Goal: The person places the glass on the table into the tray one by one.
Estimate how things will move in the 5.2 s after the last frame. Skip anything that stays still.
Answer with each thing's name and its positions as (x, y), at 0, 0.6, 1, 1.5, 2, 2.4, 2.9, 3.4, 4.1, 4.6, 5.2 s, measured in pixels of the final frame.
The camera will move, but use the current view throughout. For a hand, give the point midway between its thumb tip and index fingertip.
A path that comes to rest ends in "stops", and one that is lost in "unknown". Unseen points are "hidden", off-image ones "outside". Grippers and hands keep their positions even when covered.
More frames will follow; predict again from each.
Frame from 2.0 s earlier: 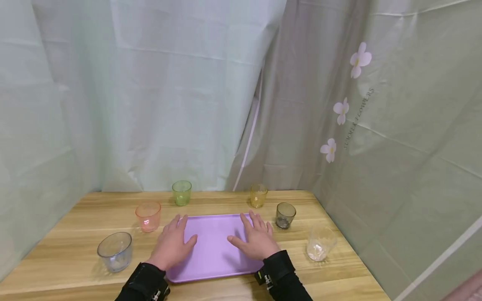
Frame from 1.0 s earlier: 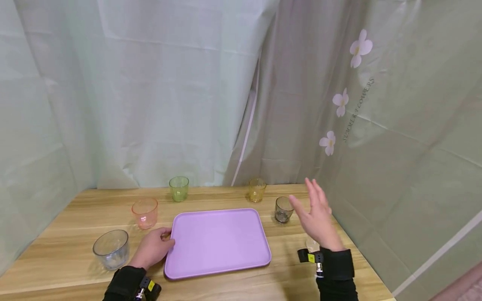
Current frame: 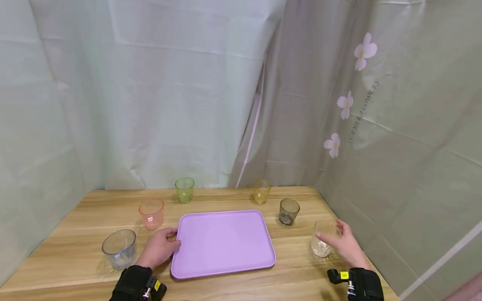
clear colorless glass: (324, 238) (324, 239) (324, 239) (323, 237) (322, 228) (322, 223) (319, 216) (310, 213) (296, 205) (291, 203) (283, 202)
right hand: (321, 226) (318, 233) (318, 234) (317, 233) (316, 223) (315, 217) (312, 211) (303, 206) (289, 201) (283, 198) (274, 197)

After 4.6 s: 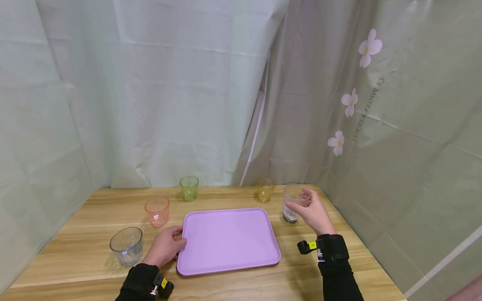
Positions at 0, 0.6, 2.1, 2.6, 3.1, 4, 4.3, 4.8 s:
clear colorless glass: (295, 201) (287, 200) (262, 201) (261, 202) (256, 199) (239, 199) (235, 200) (228, 203)
right hand: (287, 197) (278, 195) (252, 196) (251, 196) (246, 194) (229, 194) (226, 196) (218, 199)

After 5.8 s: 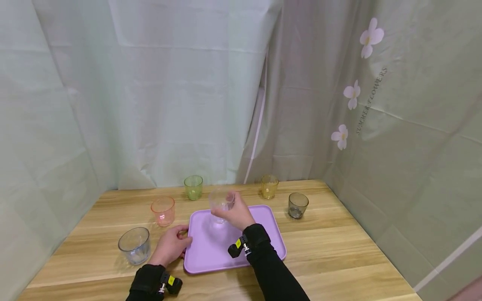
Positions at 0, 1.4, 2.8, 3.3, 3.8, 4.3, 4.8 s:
clear colorless glass: (222, 207) (207, 213) stops
right hand: (212, 203) (198, 211) (212, 208) (219, 206) (231, 197) (239, 192) (249, 187)

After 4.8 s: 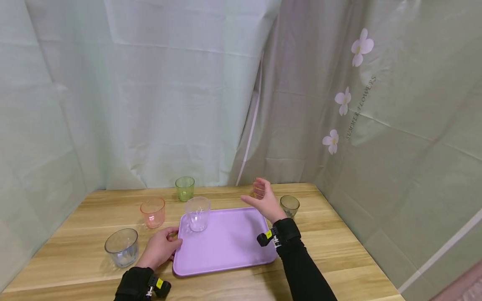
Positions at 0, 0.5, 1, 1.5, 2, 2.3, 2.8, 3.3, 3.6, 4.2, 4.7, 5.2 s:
right hand: (242, 189) (251, 184) (262, 182) (277, 182) (284, 185) (287, 188) (285, 196) (282, 203) stops

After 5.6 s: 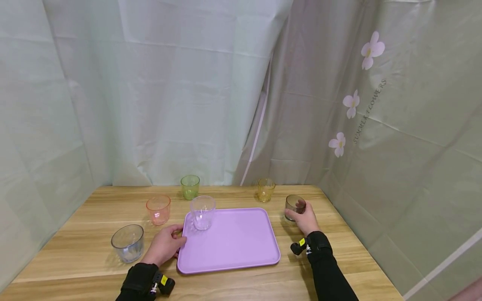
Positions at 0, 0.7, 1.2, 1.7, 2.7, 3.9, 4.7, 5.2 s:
smoky gray glass: (294, 207) (291, 203) (288, 199) (285, 196) (276, 194) (263, 197) (255, 200) (250, 202)
right hand: (285, 206) (282, 201) (279, 197) (275, 194) (265, 192) (252, 196) (245, 199) (239, 201)

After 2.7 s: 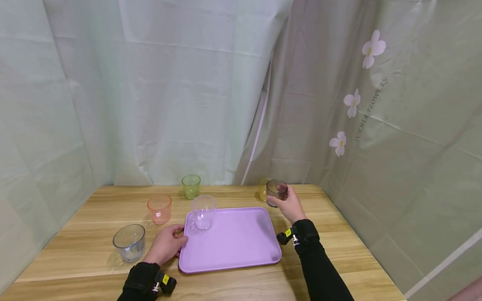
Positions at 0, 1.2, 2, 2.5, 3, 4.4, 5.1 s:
smoky gray glass: (276, 193) (264, 196) (256, 199) (250, 202) (244, 205) (235, 211) (233, 211)
right hand: (266, 192) (253, 195) (246, 198) (239, 201) (233, 206) (225, 211) (223, 211)

